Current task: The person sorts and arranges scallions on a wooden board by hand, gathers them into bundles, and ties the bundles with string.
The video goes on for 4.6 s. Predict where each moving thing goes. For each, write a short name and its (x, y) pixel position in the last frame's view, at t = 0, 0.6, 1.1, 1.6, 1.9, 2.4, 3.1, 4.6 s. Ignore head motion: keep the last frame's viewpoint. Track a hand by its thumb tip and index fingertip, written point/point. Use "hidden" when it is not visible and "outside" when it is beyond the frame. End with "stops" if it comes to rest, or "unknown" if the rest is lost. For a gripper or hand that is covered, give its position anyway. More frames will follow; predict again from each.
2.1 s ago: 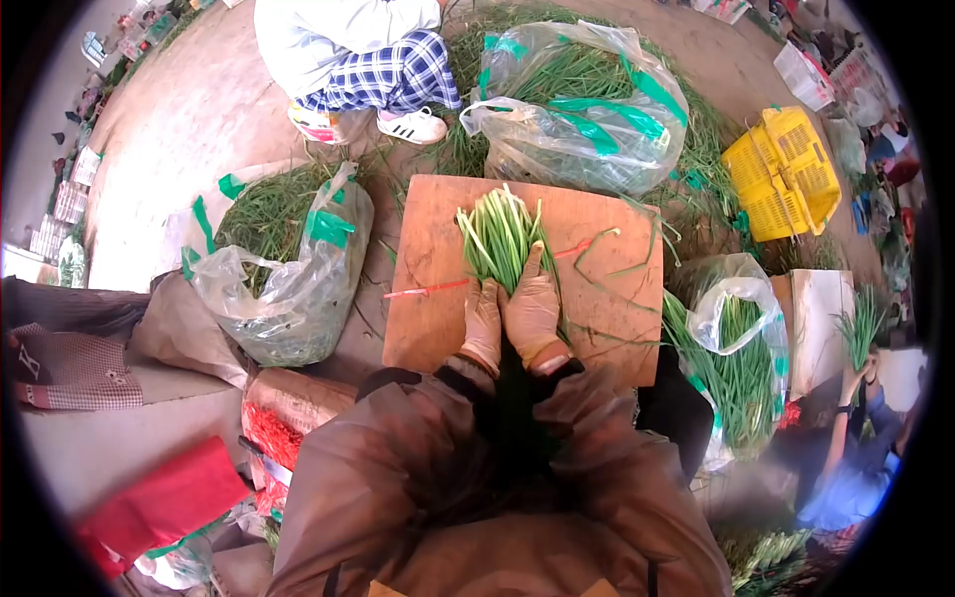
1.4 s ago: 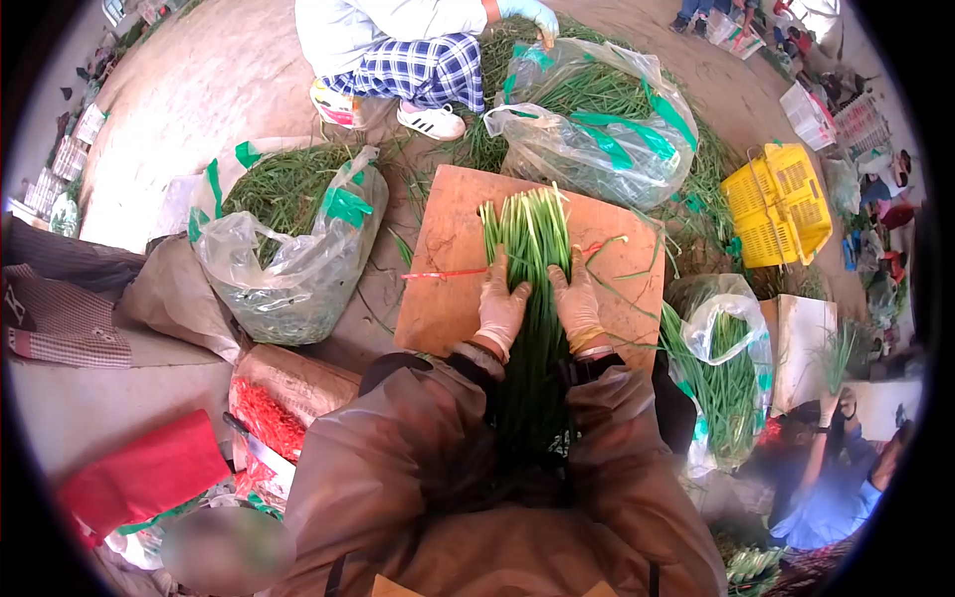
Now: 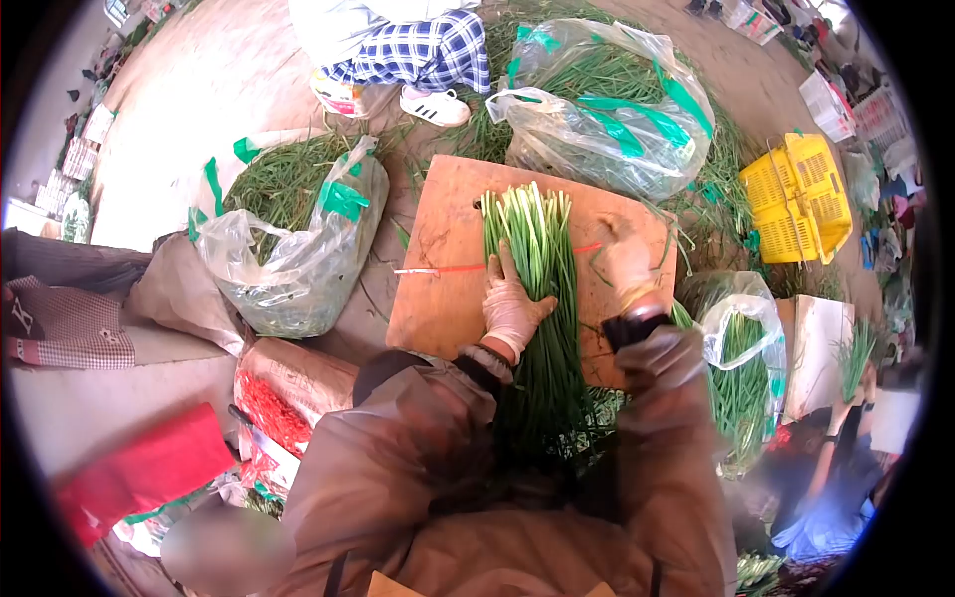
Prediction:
large bundle of scallions: (540, 298) (537, 298) (540, 301) (542, 305) (531, 300) (541, 305) (542, 307) (510, 307)
red string: (460, 269) (460, 269) (460, 269) (460, 269) (460, 269) (460, 269) (460, 269) (417, 276)
left hand: (550, 299)/(495, 238) (555, 305)/(508, 238) (554, 305)/(507, 238) (557, 308)/(508, 240) (555, 296)/(508, 244) (558, 304)/(513, 241) (513, 285)/(505, 254) (493, 292)/(490, 261)
right hand: (600, 219)/(602, 209) (547, 224)/(563, 207) (583, 172)/(586, 180) (636, 234)/(628, 225) (518, 223)/(527, 216) (656, 171)/(650, 170) (654, 240)/(641, 237) (509, 258)/(573, 227)

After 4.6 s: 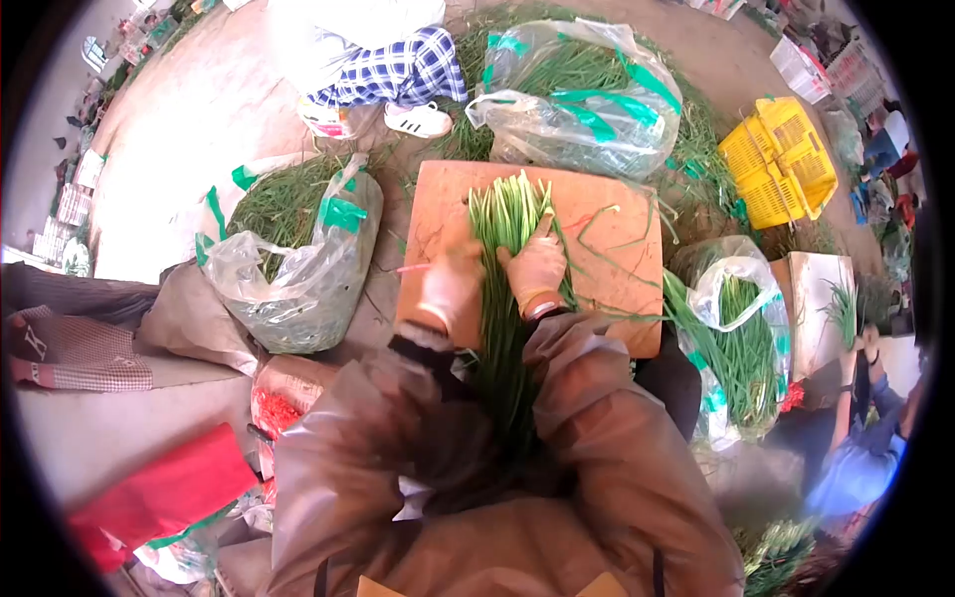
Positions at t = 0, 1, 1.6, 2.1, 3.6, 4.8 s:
red string: (418, 267) (462, 242) (521, 245) (552, 242) (548, 219) (557, 218)
left hand: (490, 277)/(483, 250) (453, 232)/(450, 234) (512, 237)/(516, 231) (540, 242)/(547, 229) (539, 238)/(543, 225) (540, 226)/(545, 213)
right hand: (501, 245)/(556, 210) (501, 251)/(558, 211) (503, 251)/(558, 211) (517, 274)/(554, 237) (549, 229)/(546, 226) (556, 224)/(553, 225)

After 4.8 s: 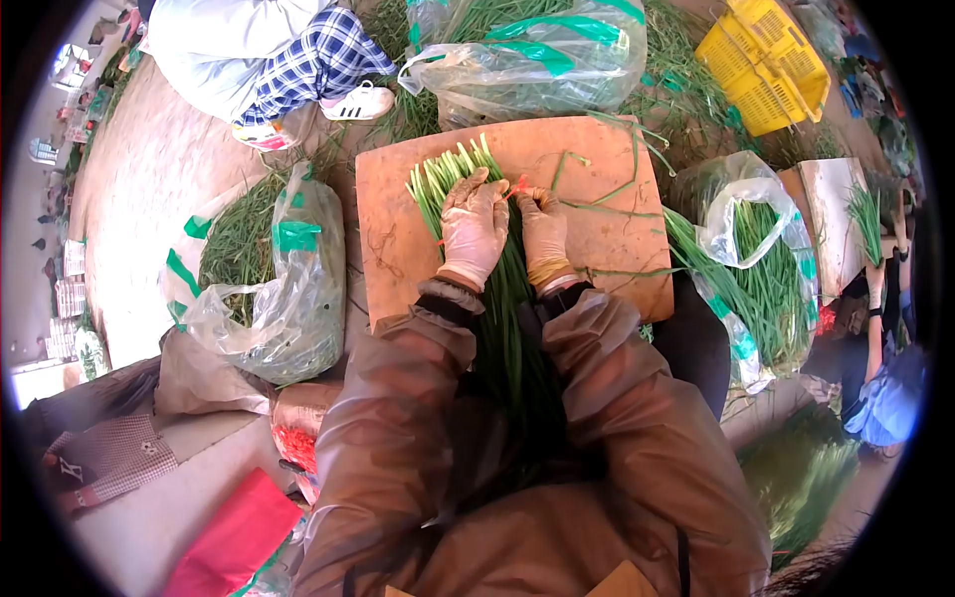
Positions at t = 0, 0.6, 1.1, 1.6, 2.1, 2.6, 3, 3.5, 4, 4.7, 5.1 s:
large bundle of scallions: (500, 272) (505, 271) (497, 269) (501, 268) (524, 291) (696, 394) (689, 270) (569, 322) (485, 316) (466, 297) (480, 297)
red string: (516, 188) (511, 203) (488, 204) (481, 198) (500, 206) (518, 351) (504, 298) (495, 196) (529, 258) stops
left hand: (500, 200)/(502, 183) (511, 210)/(504, 178) (493, 229)/(481, 195) (463, 228)/(462, 215) (502, 283)/(495, 245) (567, 372)/(662, 339) (564, 305)/(642, 263) (563, 348)/(549, 284) (452, 307)/(434, 270) (518, 310)/(481, 238) (520, 312)/(477, 235)
right hand: (521, 189)/(518, 191) (520, 192)/(517, 189) (532, 159)/(524, 159) (525, 175)/(521, 170) (535, 323)/(543, 247) (629, 330)/(611, 302) (580, 257)/(563, 239) (580, 382)/(555, 350) (504, 447)/(508, 435) (553, 209)/(564, 200) (605, 305)/(596, 320)

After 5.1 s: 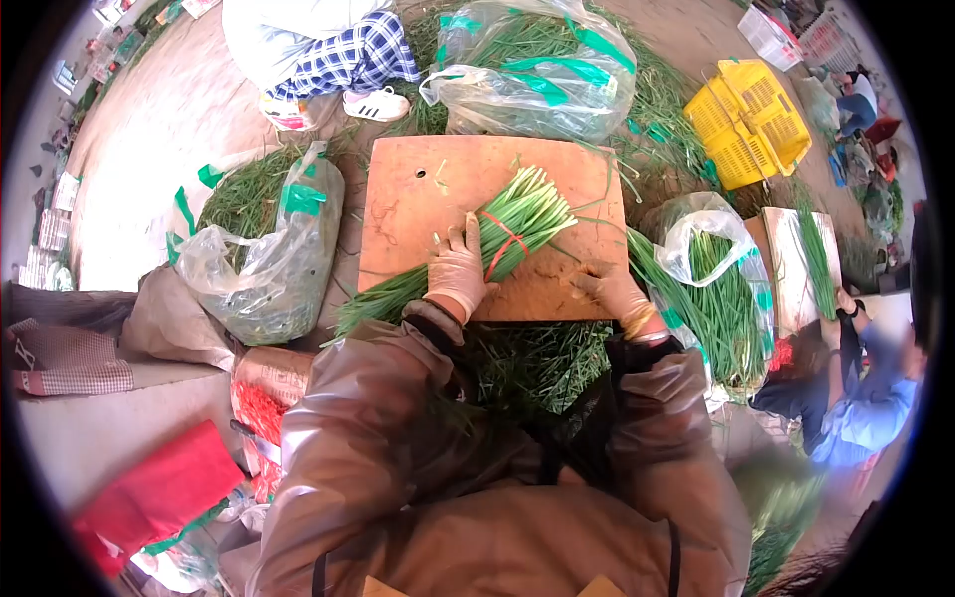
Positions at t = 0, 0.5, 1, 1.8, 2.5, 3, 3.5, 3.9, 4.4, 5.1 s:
large bundle of scallions: (460, 266) (476, 259) (477, 251) (461, 259) (464, 253) (574, 329) (538, 204) (570, 325) (500, 378) (498, 363)
red string: (510, 236) (510, 235) (510, 234) (519, 237) (507, 233) (564, 365) (541, 433) (527, 471) (499, 484) (480, 488)
left hand: (493, 286)/(467, 211) (471, 261)/(456, 206) (462, 229)/(449, 184) (519, 250)/(484, 197) (519, 249)/(488, 208) (492, 377)/(467, 298) (492, 347)/(460, 289) (528, 408)/(527, 359) (473, 427)/(474, 388) (444, 439)/(451, 384)
right hand: (566, 270)/(557, 287) (514, 272)/(509, 293) (485, 253)/(483, 276) (562, 243)/(557, 268) (600, 184)/(583, 195) (641, 348)/(629, 262) (550, 269)/(570, 227) (585, 416)/(597, 359) (617, 443)/(608, 418) (710, 396)/(785, 360)

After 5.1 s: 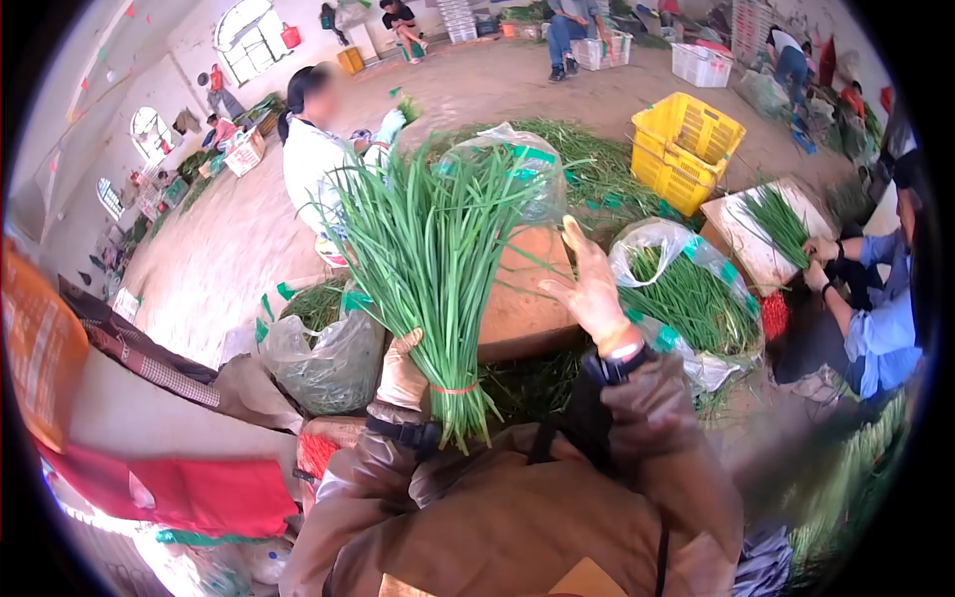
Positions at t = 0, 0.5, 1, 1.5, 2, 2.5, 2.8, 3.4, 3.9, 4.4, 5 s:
large bundle of scallions: (440, 291) (348, 310) (375, 340) (401, 333) (539, 285) (469, 318) (446, 317) (480, 293) (485, 313) (488, 302) (548, 312)
red string: (454, 390) (353, 416) (366, 448) (379, 433) (527, 365) (488, 399) (485, 365) (497, 397) (506, 403) (513, 401) (540, 395)
left hand: (420, 332)/(424, 311) (327, 355)/(327, 326) (352, 394)/(349, 361) (386, 375)/(382, 345) (426, 353)/(422, 318) (457, 336)/(476, 322) (440, 308)/(453, 299) (465, 332)/(469, 314) (459, 326)/(471, 313) (467, 330)/(477, 317) (512, 316)/(520, 305)
right hand: (549, 272)/(566, 225) (617, 270)/(611, 263) (519, 309)/(518, 296) (538, 350)/(520, 361) (538, 288)/(507, 290) (528, 319)/(522, 313) (486, 398)/(492, 330) (492, 316)/(496, 288) (521, 314)/(524, 291) (521, 308)/(515, 287) (550, 382)/(555, 347)

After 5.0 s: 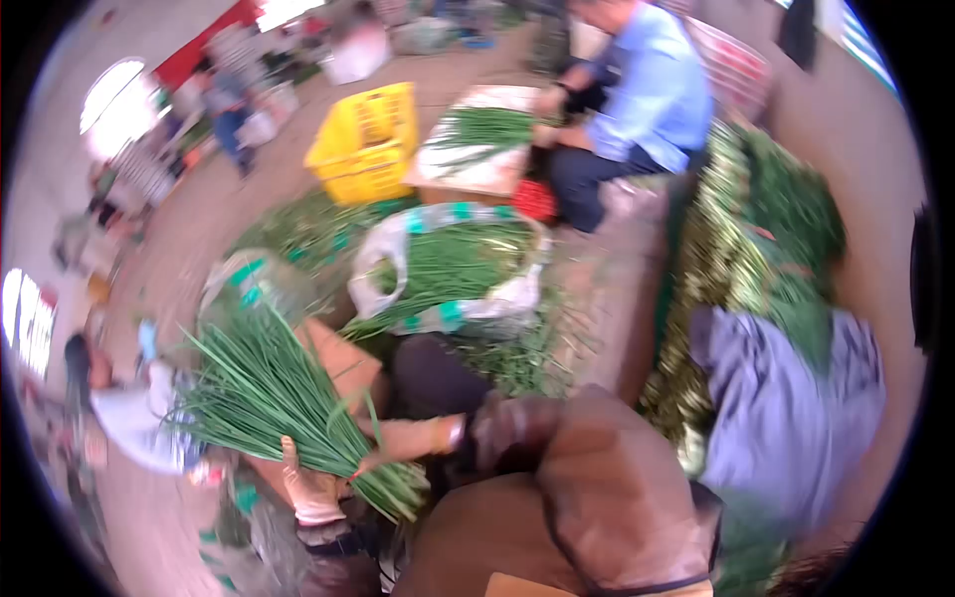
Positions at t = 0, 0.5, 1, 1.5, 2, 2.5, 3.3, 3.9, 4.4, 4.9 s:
large bundle of scallions: (298, 410) (689, 227) (768, 271) (768, 271) hidden hidden hidden hidden hidden hidden
red string: (363, 466) (674, 249) hidden hidden hidden hidden hidden hidden hidden hidden
small bunch of scallions: hidden hidden hidden (393, 308) (382, 318) (344, 291) (339, 451) (342, 479) (345, 485) (350, 483)
left hand: (282, 436)/(291, 417) (304, 402)/(317, 384) (330, 418)/(342, 403) (354, 446)/(367, 440) (363, 426)/(374, 423) (350, 419)/(356, 413) (337, 445)/(338, 429) (333, 465)/(333, 448) (341, 473)/(339, 459) (330, 470)/(337, 449)
right hand: (354, 453)/(336, 425) (691, 241)/(677, 244) (744, 307)/(743, 301) (472, 296)/(468, 293) (398, 325)/(386, 302) (356, 309)/(346, 298) (332, 436)/(333, 427) (322, 424)/(325, 436) (353, 351)/(350, 322) (315, 429)/(306, 429)

